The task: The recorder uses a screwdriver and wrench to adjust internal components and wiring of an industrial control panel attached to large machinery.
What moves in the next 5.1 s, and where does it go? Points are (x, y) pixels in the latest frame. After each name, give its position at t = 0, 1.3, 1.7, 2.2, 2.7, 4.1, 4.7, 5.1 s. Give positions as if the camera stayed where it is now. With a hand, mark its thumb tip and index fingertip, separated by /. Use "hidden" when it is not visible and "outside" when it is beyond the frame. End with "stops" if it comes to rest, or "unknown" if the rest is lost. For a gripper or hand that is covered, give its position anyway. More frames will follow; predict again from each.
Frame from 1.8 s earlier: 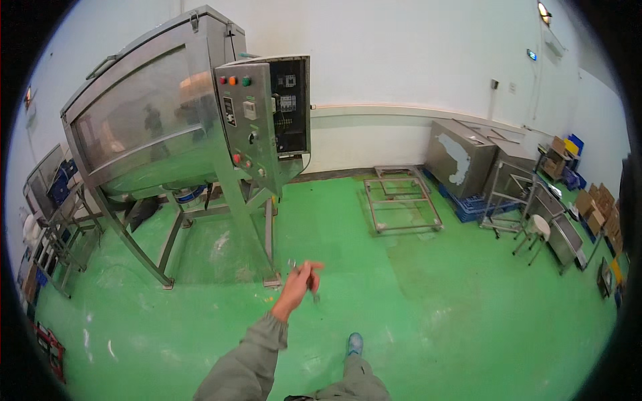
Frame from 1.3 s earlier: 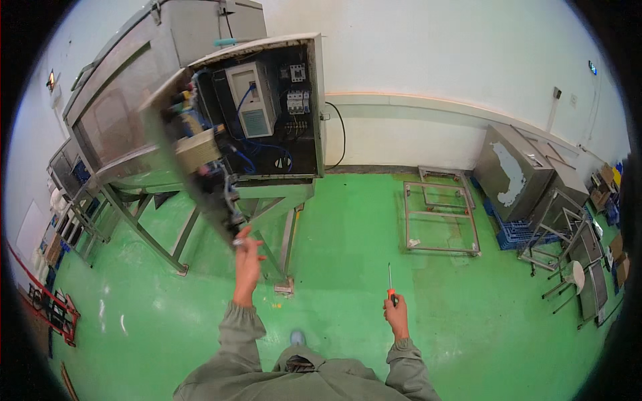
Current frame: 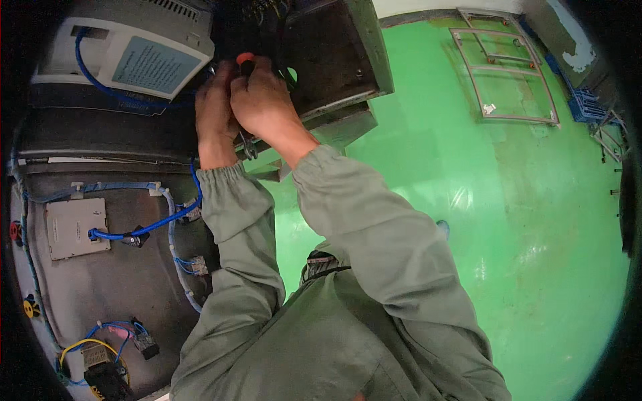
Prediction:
orange and black screwdriver: (246, 62) (244, 63) (245, 62) (238, 79) (230, 78) (231, 73) stops
steel combination wrench: (244, 138) (239, 139) (240, 139) (231, 144) (222, 160) (215, 118) (251, 154) (217, 129)
left hand: (226, 64)/(238, 67) (232, 67)/(241, 60) (233, 67)/(240, 61) (217, 74)/(229, 78) (220, 112)/(218, 113) (234, 105)/(226, 119) (219, 101)/(239, 117) (228, 110)/(245, 127)
right hand: (239, 78)/(255, 65) (236, 78)/(255, 62) (238, 76)/(256, 65) (242, 74)/(233, 81) (231, 83)/(237, 76) (228, 85)/(230, 81) (228, 86)/(239, 86) (225, 81)/(227, 91)

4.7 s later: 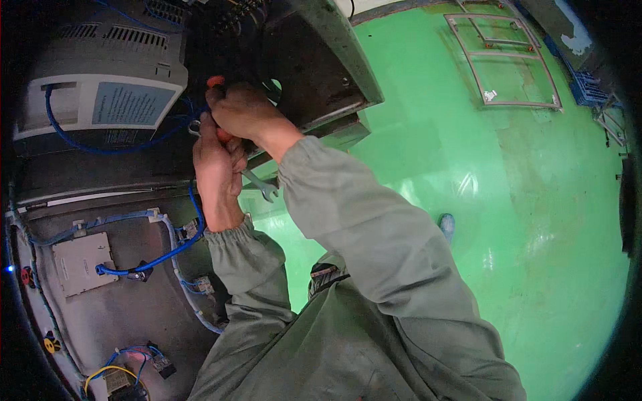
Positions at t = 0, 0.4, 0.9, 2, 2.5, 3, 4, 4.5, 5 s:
steel combination wrench: (244, 170) (205, 150) (216, 167) (228, 176) (230, 174) (227, 175) (198, 152) (207, 135) (199, 153)
left hand: (206, 119)/(228, 134) (214, 131)/(235, 143) (206, 125)/(233, 138) (207, 129)/(229, 141) (207, 126)/(231, 136) (204, 129)/(223, 136) (214, 124)/(230, 143) (221, 123)/(221, 136) (209, 128)/(229, 145)
right hand: (213, 102)/(226, 99) (209, 98)/(214, 107) (212, 94)/(219, 103) (215, 103)/(221, 111) (217, 97)/(221, 107) (216, 100)/(220, 109) (214, 101)/(209, 108) (210, 99)/(214, 110) (210, 109)/(214, 119)

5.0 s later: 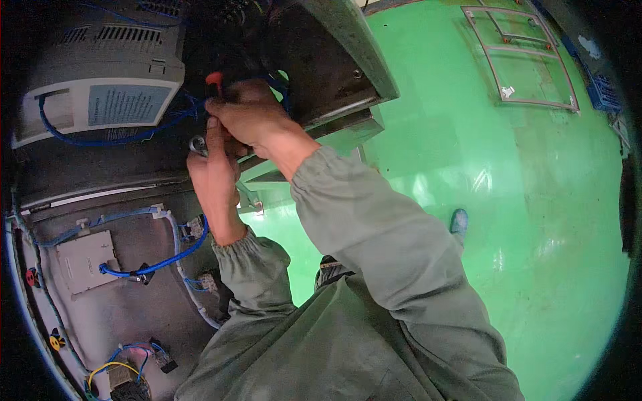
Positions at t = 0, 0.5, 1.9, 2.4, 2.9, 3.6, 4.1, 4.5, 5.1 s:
orange and black screwdriver: (215, 87) (215, 89) (218, 95) (217, 94) (221, 95) (238, 92) (238, 69) (239, 66) (244, 67)
steel combination wrench: (203, 148) (243, 174) (245, 171) (245, 171) (246, 170) (265, 180) (267, 165) stops
left hand: (212, 122)/(233, 139) (197, 127)/(227, 129) (208, 125)/(236, 127) (209, 125)/(234, 128) (211, 124)/(239, 125) (233, 135)/(258, 150) (236, 108)/(260, 127) (239, 104)/(261, 122) (245, 99)/(265, 119)
right hand: (214, 101)/(219, 111) (212, 102)/(217, 110) (238, 66)/(244, 63) (238, 70)/(240, 64) (257, 82)/(245, 70) (239, 109)/(251, 87) (241, 89)/(247, 64) (241, 87)/(246, 66) (254, 72)/(260, 61)

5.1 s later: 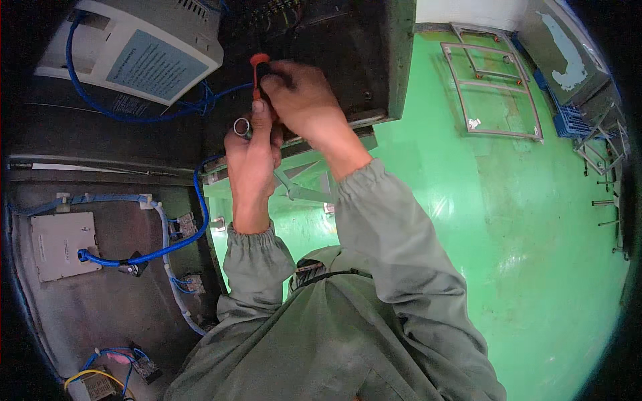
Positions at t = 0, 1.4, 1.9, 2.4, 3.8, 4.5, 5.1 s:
orange and black screwdriver: (260, 72) (266, 71) (263, 72) (270, 73) (264, 76) (272, 75) (274, 72)
steel combination wrench: (271, 164) (252, 130) (254, 131) (256, 133) (259, 129) (262, 134) (288, 157)
left hand: (258, 102)/(270, 124) (274, 104)/(281, 121) (268, 104)/(277, 110) (277, 103)/(282, 110) (278, 97)/(275, 110) (264, 105)/(293, 113) (271, 99)/(292, 108)
right hand: (268, 79)/(270, 71) (262, 74)/(269, 75) (263, 77)/(266, 72) (278, 75)/(281, 67) (277, 76)/(271, 85) (275, 68)/(270, 79) (273, 66)/(274, 84)

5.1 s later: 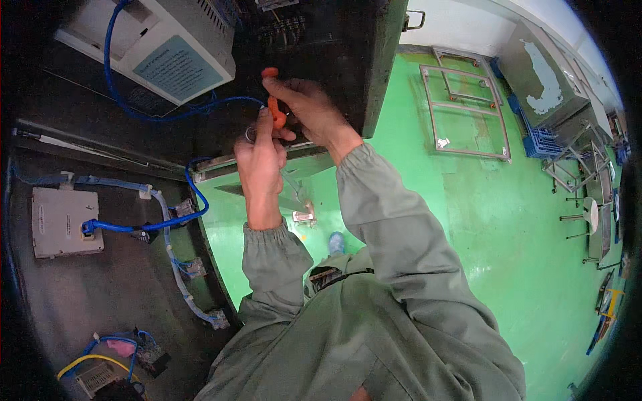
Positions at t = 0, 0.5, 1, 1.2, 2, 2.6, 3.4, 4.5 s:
orange and black screwdriver: (272, 88) (276, 88) (273, 88) (280, 88) (273, 88) (279, 95) (272, 89) (259, 144)
steel combination wrench: (275, 162) (273, 162) (274, 167) (280, 165) (263, 139) (306, 166) (293, 173) (270, 213)
left hand: (266, 111)/(282, 121) (270, 112)/(284, 122) (270, 114)/(281, 124) (272, 115)/(283, 122) (285, 113)/(282, 125) (270, 103)/(287, 105) (262, 108)/(287, 121) (253, 181)/(272, 174)
right hand: (271, 83)/(269, 98) (273, 85)/(273, 97) (272, 86)/(273, 98) (275, 84)/(276, 97) (279, 84)/(272, 92) (276, 82)/(269, 96) (277, 81)/(271, 82) (269, 91)/(276, 86)

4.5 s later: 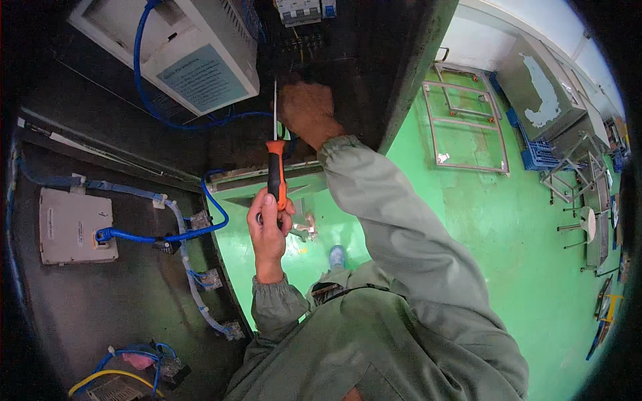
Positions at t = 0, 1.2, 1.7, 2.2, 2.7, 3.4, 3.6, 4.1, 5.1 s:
orange and black screwdriver: (276, 158) (309, 96) (306, 96) (309, 96) (311, 100) stops
steel combination wrench: (285, 227) (301, 152) (299, 152) (302, 151) (327, 179) (332, 189) (331, 185) (334, 183) (326, 187)
left hand: (269, 194)/(287, 189) (311, 127)/(320, 141) (311, 127)/(319, 139) (315, 126)/(320, 137) (317, 121)/(325, 138) (306, 124)/(325, 136) (295, 123)/(325, 136) (303, 126)/(323, 130) (298, 131)/(314, 132)
right hand: (284, 106)/(291, 101) (307, 103)/(308, 89) (306, 103)/(306, 91) (307, 103)/(306, 91) (320, 94)/(304, 93) (300, 99)/(307, 92) (309, 98)/(304, 97) (317, 96)/(306, 92) (313, 96)/(303, 89)

